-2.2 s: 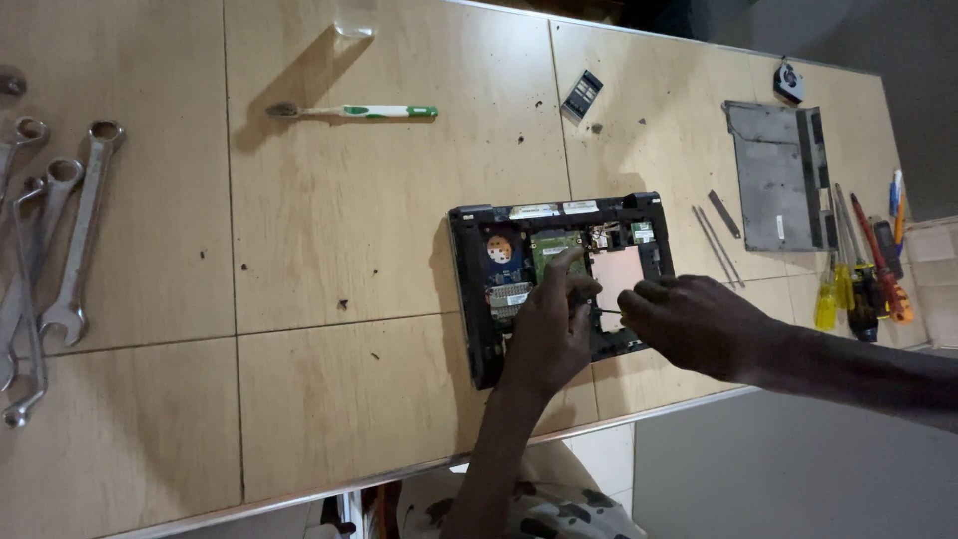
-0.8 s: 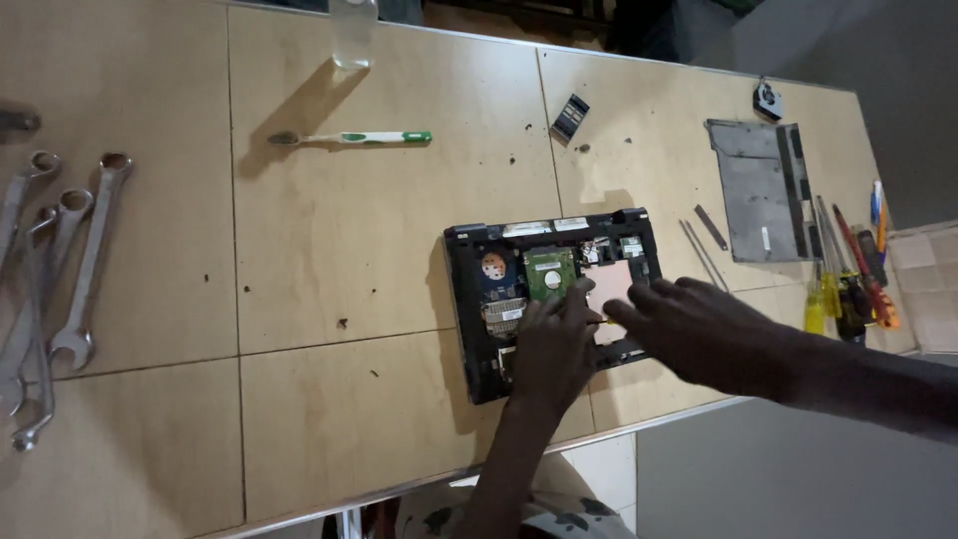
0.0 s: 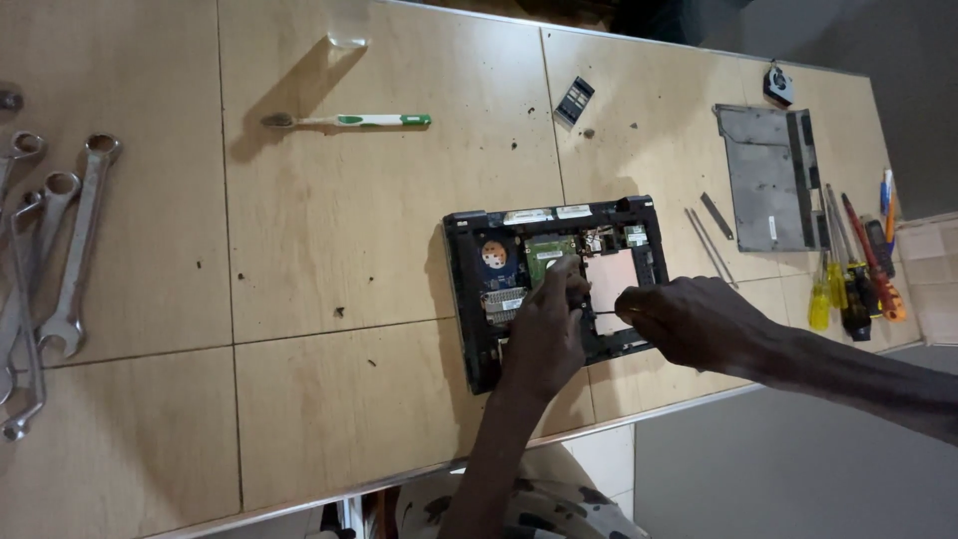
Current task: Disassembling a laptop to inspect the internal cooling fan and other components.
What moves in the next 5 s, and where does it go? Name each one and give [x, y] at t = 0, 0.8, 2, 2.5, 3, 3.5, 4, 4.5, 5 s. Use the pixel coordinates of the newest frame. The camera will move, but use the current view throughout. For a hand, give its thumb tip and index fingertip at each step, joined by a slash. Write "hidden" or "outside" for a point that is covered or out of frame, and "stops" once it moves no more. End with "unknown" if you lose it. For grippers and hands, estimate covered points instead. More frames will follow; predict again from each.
left hand: [578, 312]/[582, 254] [576, 311]/[581, 253] [525, 312]/[516, 278] [472, 311]/[458, 299] [469, 306]/[456, 299] [469, 313]/[454, 305] [472, 310]/[459, 302] stops
right hand: [632, 323]/[606, 312] [647, 331]/[610, 316] [637, 328]/[606, 304] [632, 328]/[617, 314] [607, 303]/[608, 318] [605, 316]/[618, 328] [626, 331]/[584, 311] [610, 323]/[566, 294] [595, 317]/[586, 315]

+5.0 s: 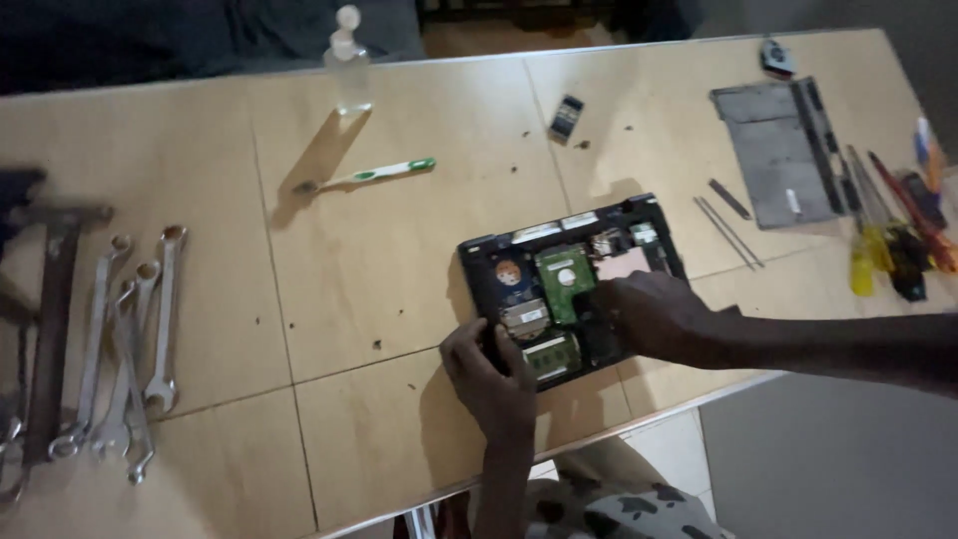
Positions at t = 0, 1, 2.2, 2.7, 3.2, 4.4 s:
open black laptop: [572, 293] [597, 284] [581, 287] [596, 284] [597, 284] [579, 290]
small yellow screwdriver: hidden [681, 283] [676, 278] [676, 278] [682, 271] [725, 336]
left hand: [494, 331]/[482, 323] [517, 329]/[479, 312] [500, 327]/[469, 311] [523, 318]/[484, 301] [536, 392]/[493, 365] [581, 389]/[585, 352]
right hand: [609, 321]/[601, 320] [719, 282]/[704, 280] [788, 345]/[762, 330] [729, 302]/[724, 293] [688, 272]/[690, 273] [700, 319]/[705, 311]

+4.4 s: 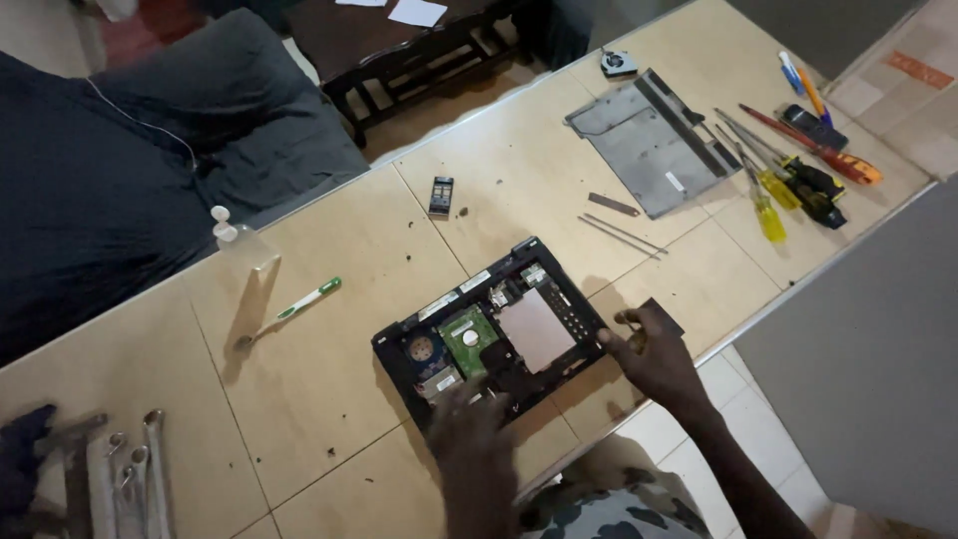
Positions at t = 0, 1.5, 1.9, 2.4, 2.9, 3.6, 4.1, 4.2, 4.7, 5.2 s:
open black laptop: [491, 343] [494, 333] [494, 333] [494, 332] [495, 333] [493, 333] [501, 329] [501, 327] [504, 326] [518, 319]
small yellow screwdriver: [636, 337] [626, 317] [626, 325] [633, 317] [641, 314] [642, 332] hidden hidden hidden [687, 313]
left hand: [516, 433]/[506, 399] [448, 437]/[411, 416] [446, 435]/[403, 417] [442, 431]/[400, 417] [442, 433]/[401, 417] [444, 431]/[397, 417] [447, 426]/[404, 413] [447, 425]/[406, 411] [450, 424]/[409, 408] [560, 355]/[550, 323]
right hand: [599, 333]/[617, 318] [597, 338]/[598, 329] [592, 339]/[595, 317] [593, 334]/[594, 321] [610, 320]/[602, 314] [604, 333]/[600, 320] [603, 340]/[594, 301] [601, 343]/[594, 302] [607, 333]/[600, 301] [676, 312]/[679, 298]

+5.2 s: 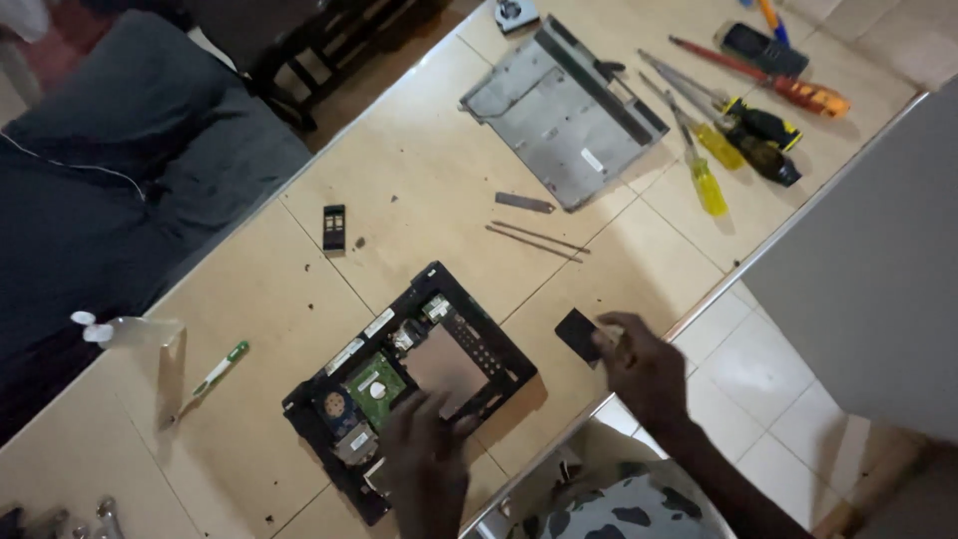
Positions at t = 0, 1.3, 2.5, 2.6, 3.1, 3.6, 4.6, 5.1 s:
open black laptop: [410, 389] [441, 345] [427, 355] [427, 360] [426, 347] [430, 330] stops
small yellow screwdriver: [611, 335] [653, 294] [567, 317] [558, 323] [554, 320] [551, 318] stops
left hand: [464, 417]/[444, 389] [529, 391]/[515, 333] [394, 457]/[359, 457] [365, 492]/[320, 498] [364, 455]/[332, 454] [367, 446]/[338, 442] stops
right hand: [596, 338]/[599, 321] [642, 285]/[642, 279] [561, 323]/[559, 337] [549, 323]/[540, 331] [531, 327]/[531, 325] stops

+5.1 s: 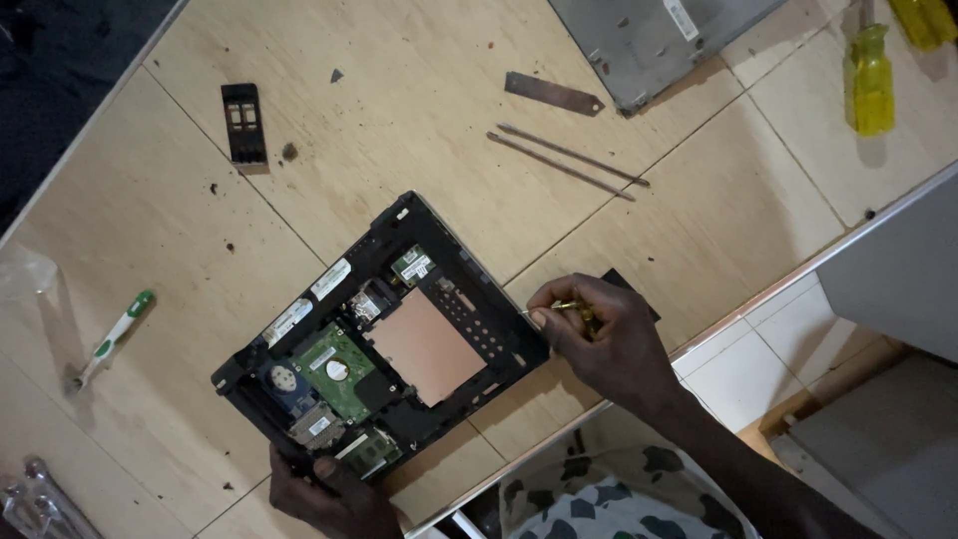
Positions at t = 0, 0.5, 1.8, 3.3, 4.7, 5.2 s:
open black laptop: [382, 338] [384, 341] [382, 355] [366, 363] [382, 355] [404, 339]
small yellow screwdriver: [564, 305] [566, 305] [586, 298] [793, 314] [557, 257] [548, 237]
left hand: [319, 462]/[280, 444] [319, 460]/[282, 444] [314, 472]/[275, 452] [308, 466]/[276, 460] [301, 488]/[268, 474] outside
right hand: [536, 317]/[535, 315] [537, 314]/[535, 315] [571, 309]/[552, 306] [760, 315]/[765, 311] [544, 270]/[561, 263] [548, 254]/[548, 231]

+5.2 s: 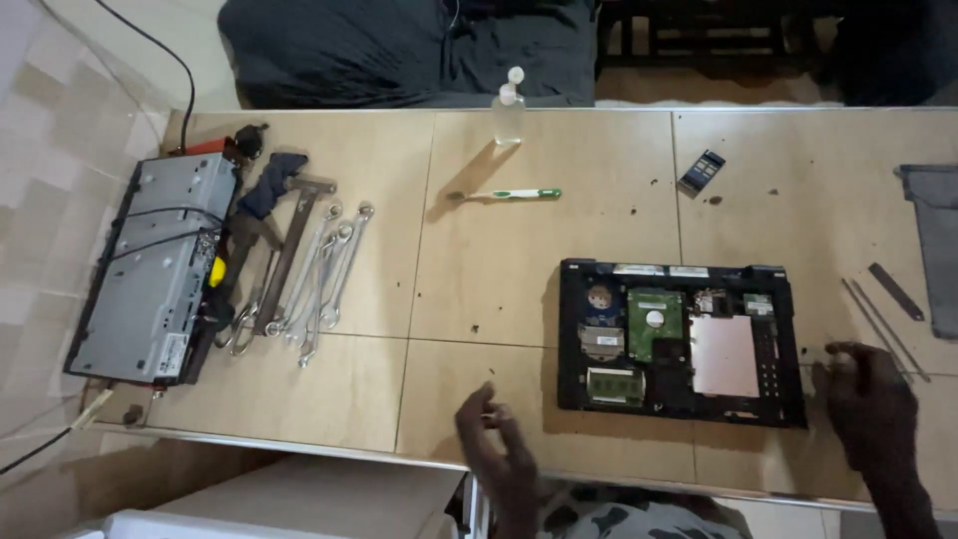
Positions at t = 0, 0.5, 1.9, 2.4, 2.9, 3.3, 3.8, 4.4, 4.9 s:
small yellow screwdriver: [838, 353] [855, 369] [890, 415] [846, 397] [809, 382] [702, 407] [673, 390] [693, 407] [678, 387]
left hand: [499, 410]/[489, 385] [454, 358]/[457, 343] [445, 212]/[444, 205] [511, 176]/[513, 170] [567, 219]/[567, 210] [581, 232]/[579, 222] stops
right hand: [835, 362]/[835, 352] [852, 376]/[842, 371] [895, 416]/[892, 414] unknown

